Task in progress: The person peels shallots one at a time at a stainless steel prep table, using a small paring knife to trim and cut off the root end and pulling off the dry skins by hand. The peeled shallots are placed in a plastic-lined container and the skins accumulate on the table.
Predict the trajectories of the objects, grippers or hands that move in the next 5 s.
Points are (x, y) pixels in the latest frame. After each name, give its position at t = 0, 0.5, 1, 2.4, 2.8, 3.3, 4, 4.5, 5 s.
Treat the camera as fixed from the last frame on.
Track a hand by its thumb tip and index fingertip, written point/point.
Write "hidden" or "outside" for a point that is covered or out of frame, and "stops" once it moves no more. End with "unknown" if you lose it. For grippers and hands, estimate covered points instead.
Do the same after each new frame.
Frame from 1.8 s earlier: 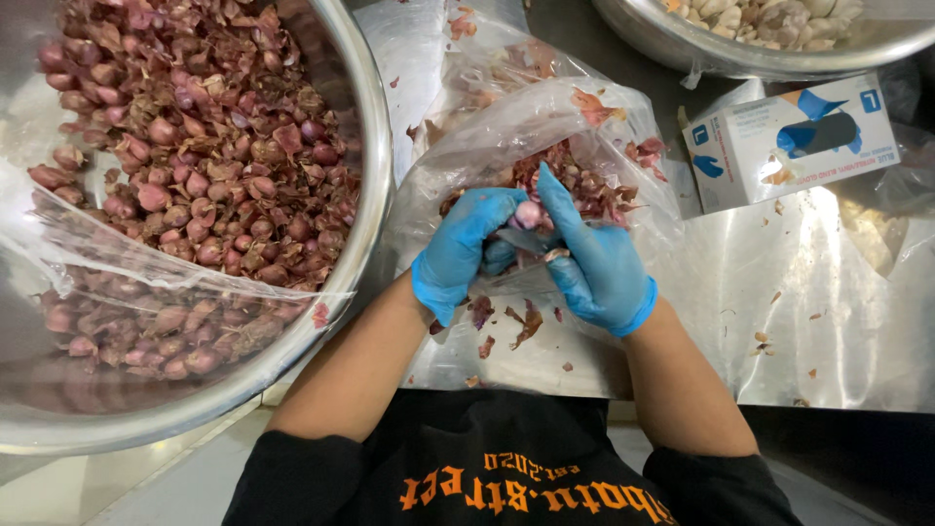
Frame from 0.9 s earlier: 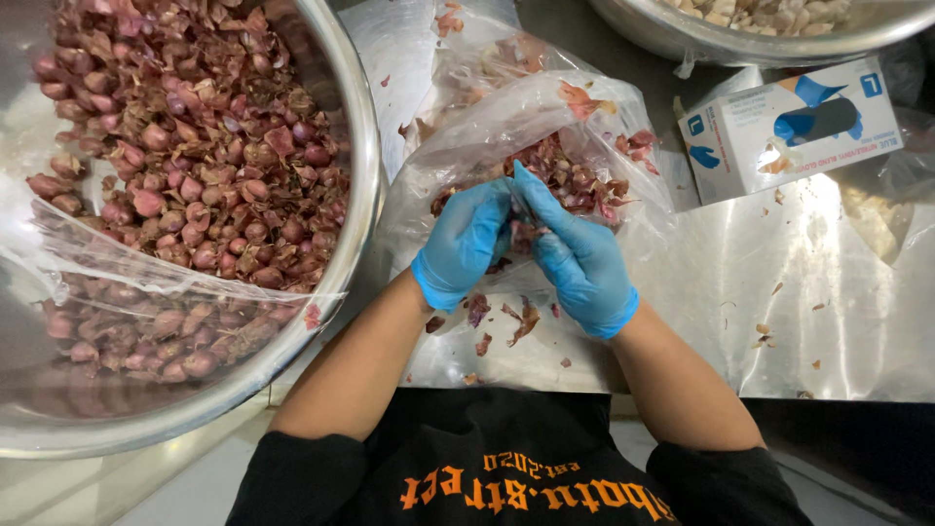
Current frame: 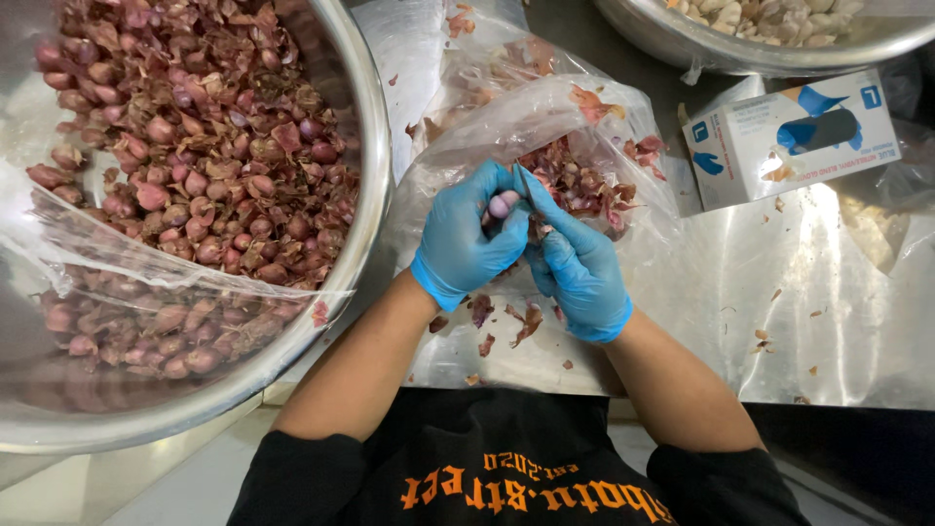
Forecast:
small paring knife: (527, 202) (522, 200) (524, 209) (530, 211) (523, 212) (546, 191) (516, 214) (518, 219) (531, 198)
pale purple shallot: (501, 205) (496, 198) (495, 205) (518, 189) (526, 198) (517, 202) (528, 196) stops
left hand: (521, 211)/(514, 199) (501, 189)/(496, 186) (507, 207)/(505, 195) (519, 187)/(523, 191) (526, 202)/(527, 199) (522, 204)/(532, 195) (519, 205)/(542, 202) (520, 216)/(547, 214) (524, 211)/(546, 210)
right hand: (546, 233)/(529, 184) (541, 237)/(520, 187) (551, 243)/(523, 198) (551, 233)/(567, 159) (548, 237)/(547, 169) (563, 229)/(540, 177) (541, 234)/(546, 161) (540, 236)/(554, 161) (548, 228)/(543, 165)

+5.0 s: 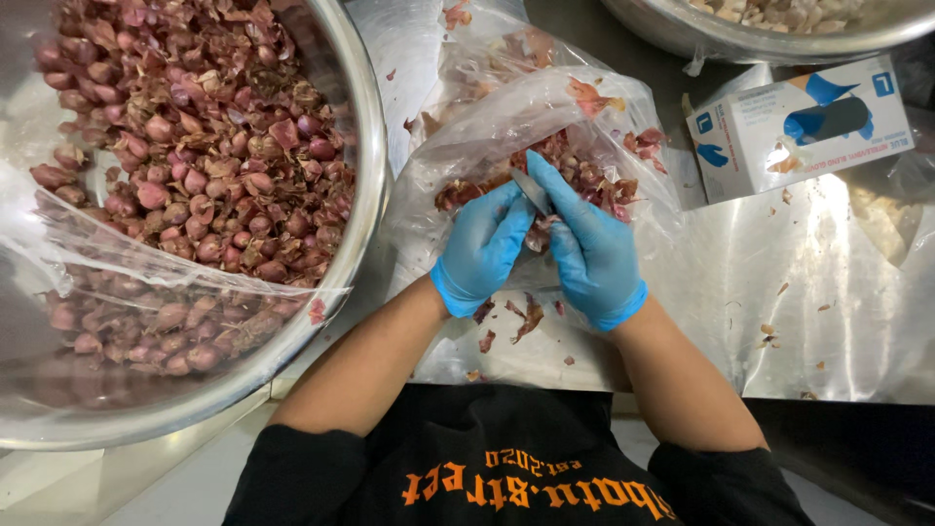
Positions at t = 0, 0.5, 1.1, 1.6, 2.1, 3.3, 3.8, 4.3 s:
small paring knife: (532, 193) (524, 205) (526, 203) (585, 148) (522, 196) (609, 140) (557, 167) (513, 210)
pale purple shallot: (533, 194) (528, 190) (531, 190) (511, 181) (518, 204) hidden hidden hidden
small red shallot: hidden hidden hidden hidden hidden hidden (497, 150) (520, 196)
left hand: (525, 206)/(547, 204) (525, 194)/(544, 210) (526, 199)/(541, 212) (513, 184)/(520, 167) (514, 208)/(527, 195) unknown
right hand: (549, 222)/(543, 159) (547, 228)/(544, 160) (555, 229)/(553, 154) (574, 198)/(565, 135) (544, 233)/(532, 169) (611, 178)/(608, 117) (572, 209)/(576, 141) (542, 230)/(538, 176)

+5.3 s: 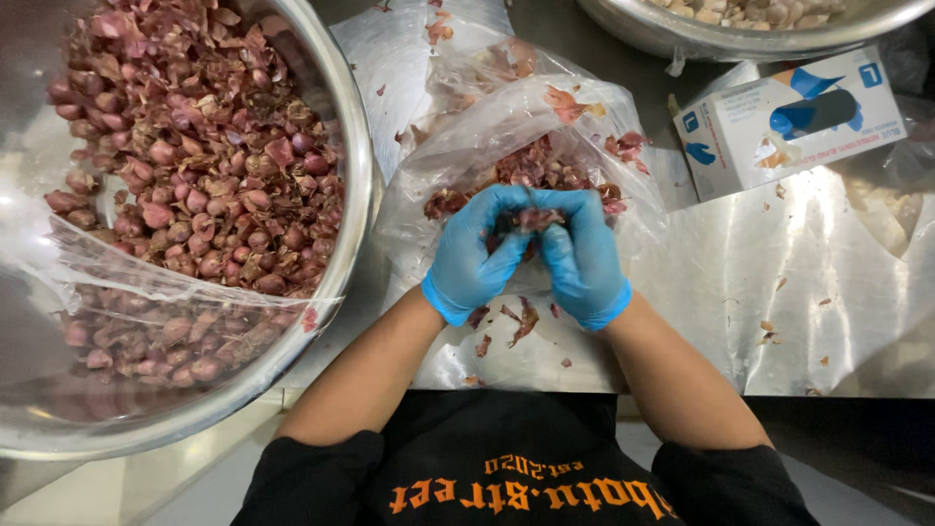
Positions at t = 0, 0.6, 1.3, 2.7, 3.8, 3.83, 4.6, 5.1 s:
small paring knife: (532, 219) (554, 171) (511, 212) (532, 199) hidden hidden (534, 191) (576, 174)
small red shallot: (523, 218) (526, 197) (518, 199) (511, 194) (524, 206) (522, 206) (523, 215) (514, 199)
left hand: (529, 227)/(530, 206) (527, 210)/(528, 189) (514, 213)/(523, 190) (507, 208)/(517, 178) (519, 216)/(526, 197) (520, 215)/(526, 197) (521, 228)/(526, 207) (510, 211)/(525, 183)
right hand: (554, 230)/(546, 205) (578, 198)/(544, 196) (541, 229)/(529, 168) (541, 227)/(524, 177) (549, 245)/(532, 176) (548, 244)/(530, 178) (560, 230)/(533, 189) (578, 214)/(576, 139)

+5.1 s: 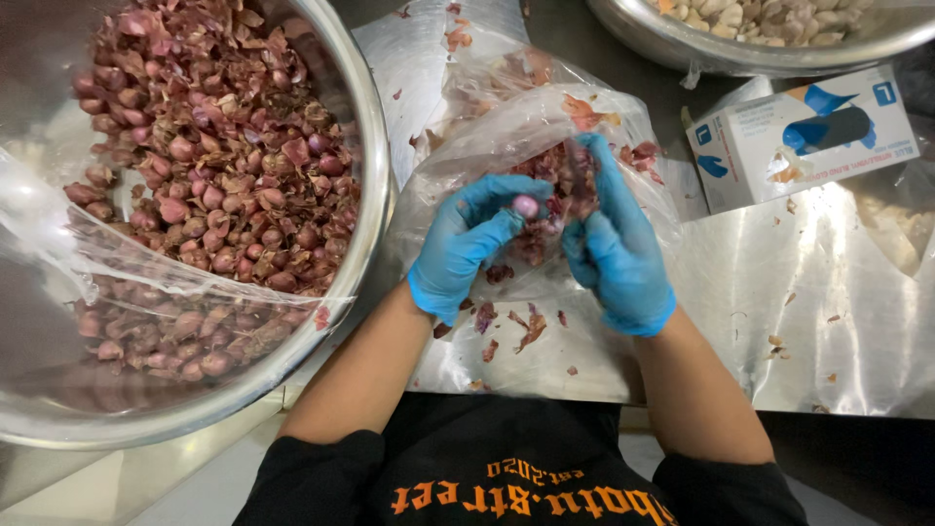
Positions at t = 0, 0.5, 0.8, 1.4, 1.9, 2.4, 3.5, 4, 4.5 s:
small paring knife: (587, 183) (521, 214) (524, 208) (540, 196) (534, 204) (527, 212) (528, 204) (528, 212) (531, 224)
small red shallot: (524, 206) (527, 198) (527, 198) (524, 204) (529, 205) (533, 204) (537, 198) (533, 207) (544, 220)
left hand: (520, 218)/(535, 190) (521, 210)/(533, 182) (523, 215)/(533, 200) (525, 211)/(531, 197) (521, 216)/(532, 192) (512, 213)/(529, 183) (523, 212)/(531, 184) (523, 211)/(536, 194) (532, 229)/(548, 212)
right hand: (588, 223)/(588, 148) (547, 233)/(543, 173) (546, 233)/(539, 176) (554, 232)/(538, 180) (548, 237)/(539, 171) (551, 242)/(550, 174) (545, 238)/(544, 173) (544, 240)/(545, 185) (546, 248)/(554, 209)

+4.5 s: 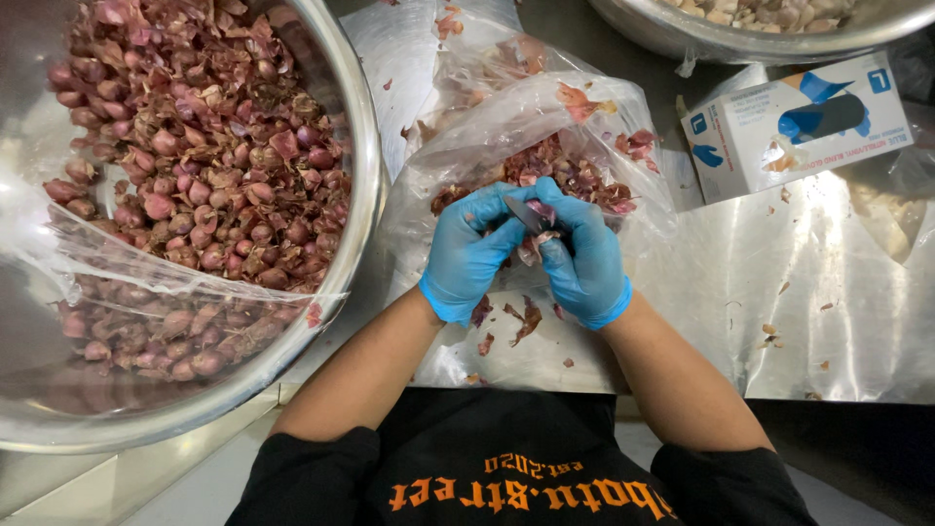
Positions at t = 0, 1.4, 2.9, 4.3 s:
small paring knife: (526, 216) (521, 221) (523, 201) (581, 155)
small red shallot: (539, 212) (511, 186) (515, 194) hidden
left hand: (527, 221)/(543, 204) (507, 200)/(511, 173) (515, 198)/(525, 181) outside
right hand: (541, 241)/(548, 201) (546, 235)/(557, 156) (541, 231)/(527, 181) (576, 197)/(581, 138)

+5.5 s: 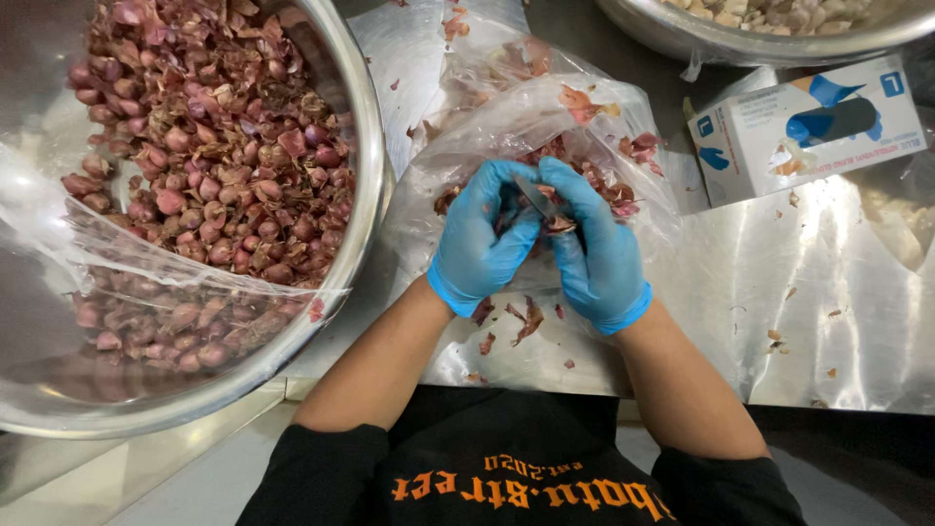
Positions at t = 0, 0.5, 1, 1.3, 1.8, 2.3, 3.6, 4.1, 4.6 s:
small paring knife: (536, 199) (541, 198) (568, 171) (566, 176) (525, 197) (530, 189) (559, 175) (553, 195) (548, 185)
small red shallot: (546, 193) (541, 210) (544, 181) (539, 186) (533, 187) (522, 190) (534, 184) (531, 183) (526, 187)
left hand: (532, 213)/(540, 187) (538, 226)/(542, 204) (529, 203)/(528, 176) (538, 202)/(537, 175) (534, 207)/(540, 185) (528, 198)/(527, 191) (523, 195)/(525, 162) (534, 192)/(532, 179) (525, 191)/(530, 174)
right hand: (554, 224)/(553, 172) (554, 223)/(557, 187) (578, 209)/(568, 187) (583, 209)/(563, 192) (557, 231)/(551, 171) (549, 226)/(543, 174) (580, 213)/(548, 188) (560, 222)/(553, 159) (558, 222)/(547, 172)

